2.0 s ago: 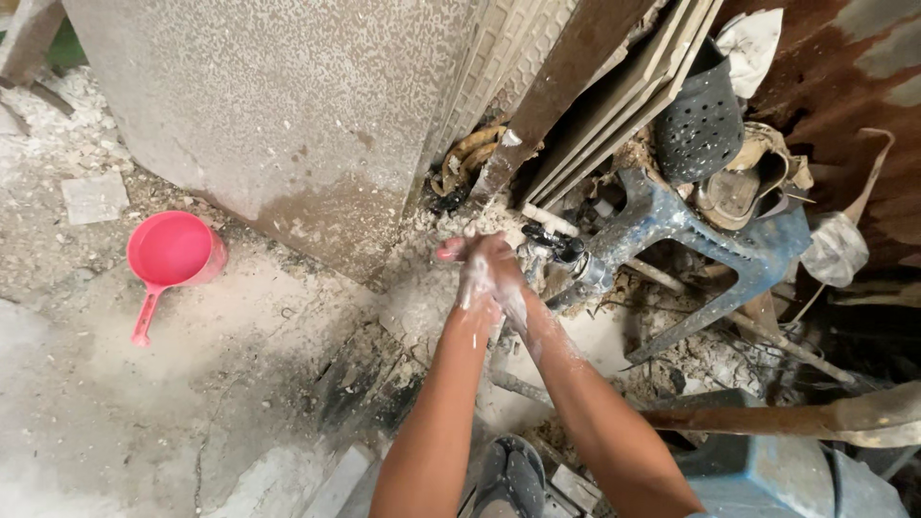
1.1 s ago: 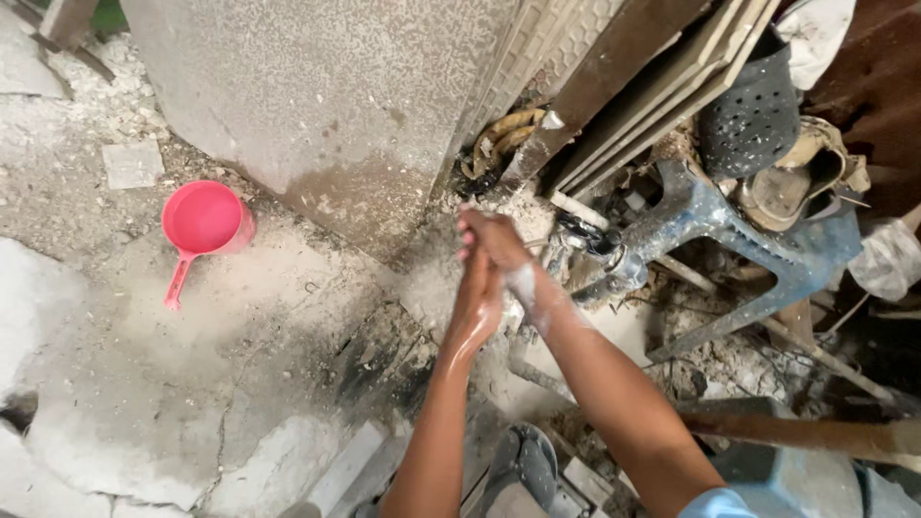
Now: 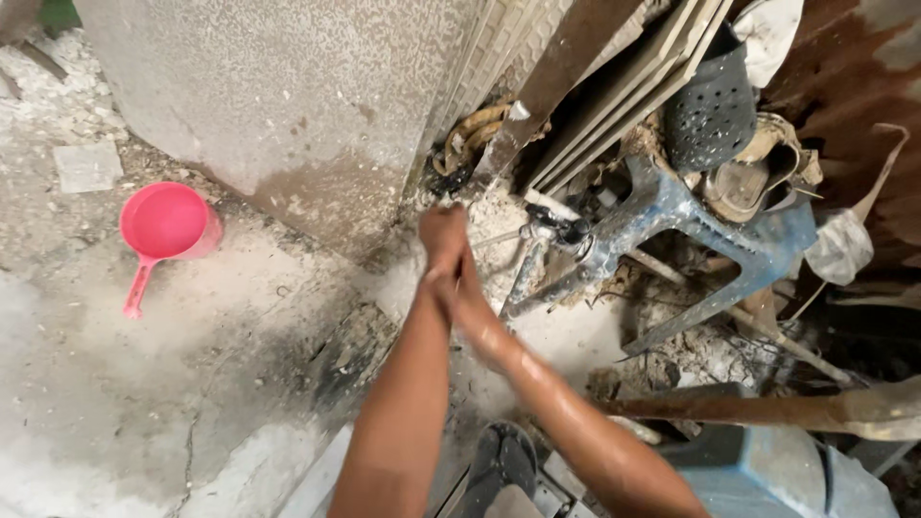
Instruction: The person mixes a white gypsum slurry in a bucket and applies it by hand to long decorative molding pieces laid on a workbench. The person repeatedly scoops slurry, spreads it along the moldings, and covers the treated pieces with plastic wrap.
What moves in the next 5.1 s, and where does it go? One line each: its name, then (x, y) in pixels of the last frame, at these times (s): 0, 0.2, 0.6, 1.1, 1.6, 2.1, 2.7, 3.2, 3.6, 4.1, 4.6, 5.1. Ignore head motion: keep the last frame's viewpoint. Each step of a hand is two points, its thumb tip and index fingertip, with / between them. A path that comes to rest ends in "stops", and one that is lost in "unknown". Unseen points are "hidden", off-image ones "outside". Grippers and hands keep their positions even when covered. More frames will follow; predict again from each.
left hand: (473, 201)/(469, 212) (479, 204)/(477, 194) (543, 311)/(484, 291) (494, 230)/(476, 225) (468, 201)/(468, 228) (509, 250)/(514, 240) (592, 282)/(575, 277) (271, 433)/(267, 437) unknown
right hand: (437, 262)/(465, 230) (454, 236)/(455, 229) (411, 201)/(421, 211) (446, 225)/(448, 189) (448, 285)/(438, 241) (475, 211)/(471, 225) (465, 260)/(458, 257) (434, 360)/(445, 332) unknown

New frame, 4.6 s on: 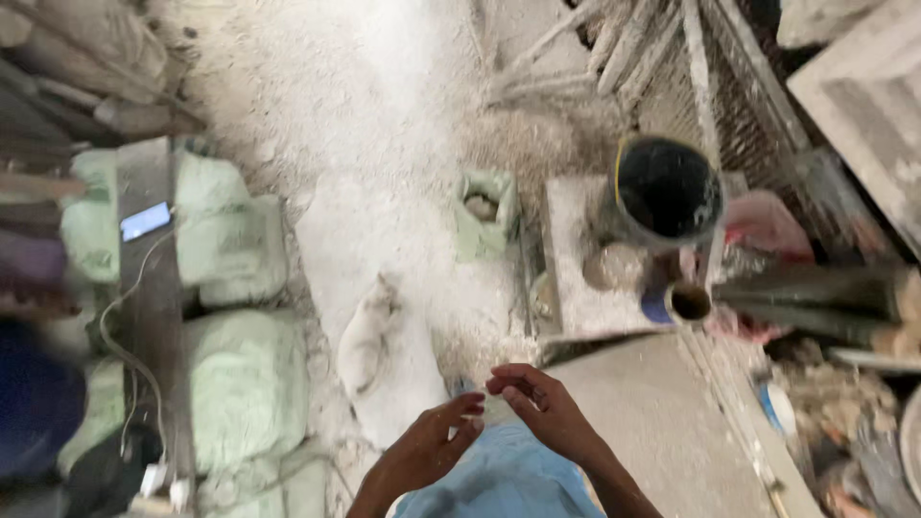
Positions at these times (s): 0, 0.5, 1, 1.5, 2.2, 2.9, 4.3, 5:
left hand: (481, 429)/(483, 405) (425, 68)/(435, 76) outside outside outside outside outside outside
right hand: (511, 397)/(499, 381) (462, 60)/(457, 66) outside outside outside outside outside outside

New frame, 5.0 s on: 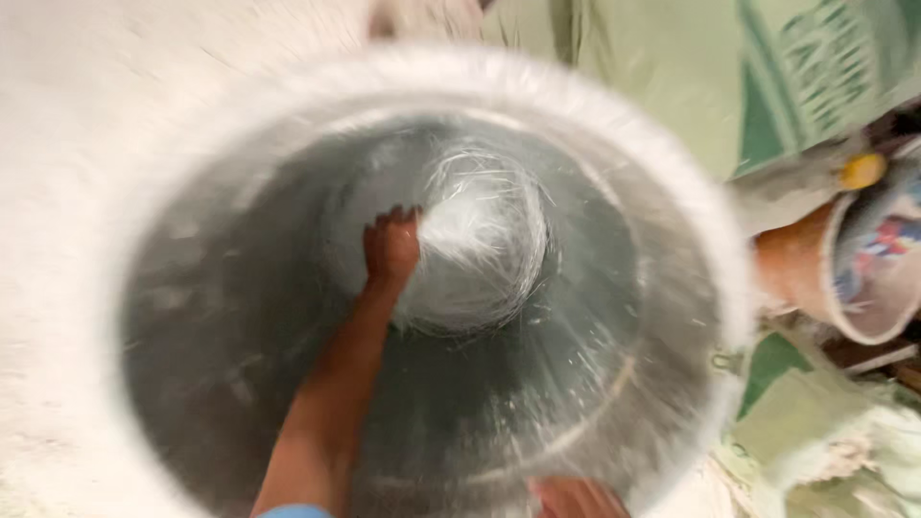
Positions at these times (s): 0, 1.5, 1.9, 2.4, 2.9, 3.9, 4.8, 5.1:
bundle of white fiberglass strands: (468, 233) hidden hidden hidden hidden hidden hidden outside

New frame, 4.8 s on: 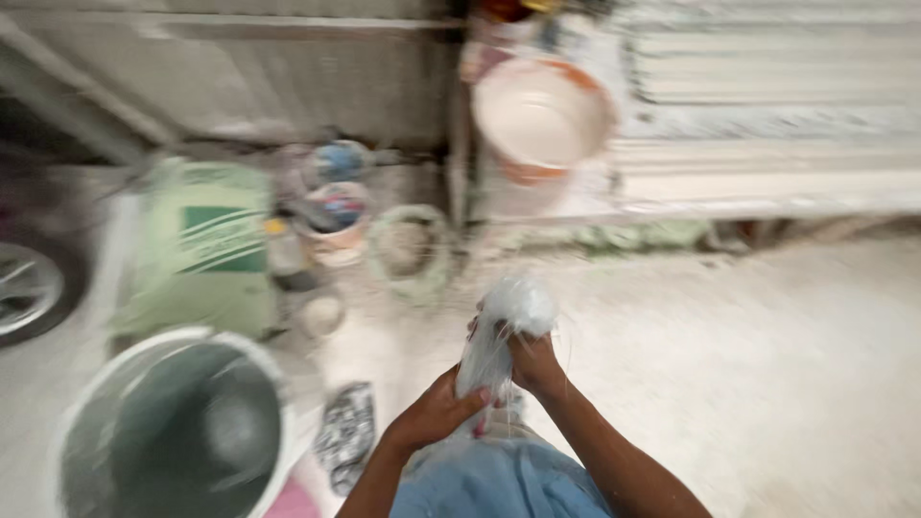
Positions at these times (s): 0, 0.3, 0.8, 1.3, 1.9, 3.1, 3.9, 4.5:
bundle of white fiberglass strands: (501, 338) (723, 313) outside (814, 131) (839, 141) (866, 95) outside outside
left hand: (492, 396)/(498, 383) (648, 332)/(639, 324) (660, 150)/(652, 150) (752, 124)/(738, 125) (725, 137)/(712, 130) (754, 138)/(745, 146) (760, 154)/(748, 153) (788, 151)/(778, 152)
right hand: (507, 315)/(492, 304) (730, 293)/(728, 280) outside (807, 134)/(809, 129) (847, 130)/(848, 114) (852, 100)/(852, 92) outside outside

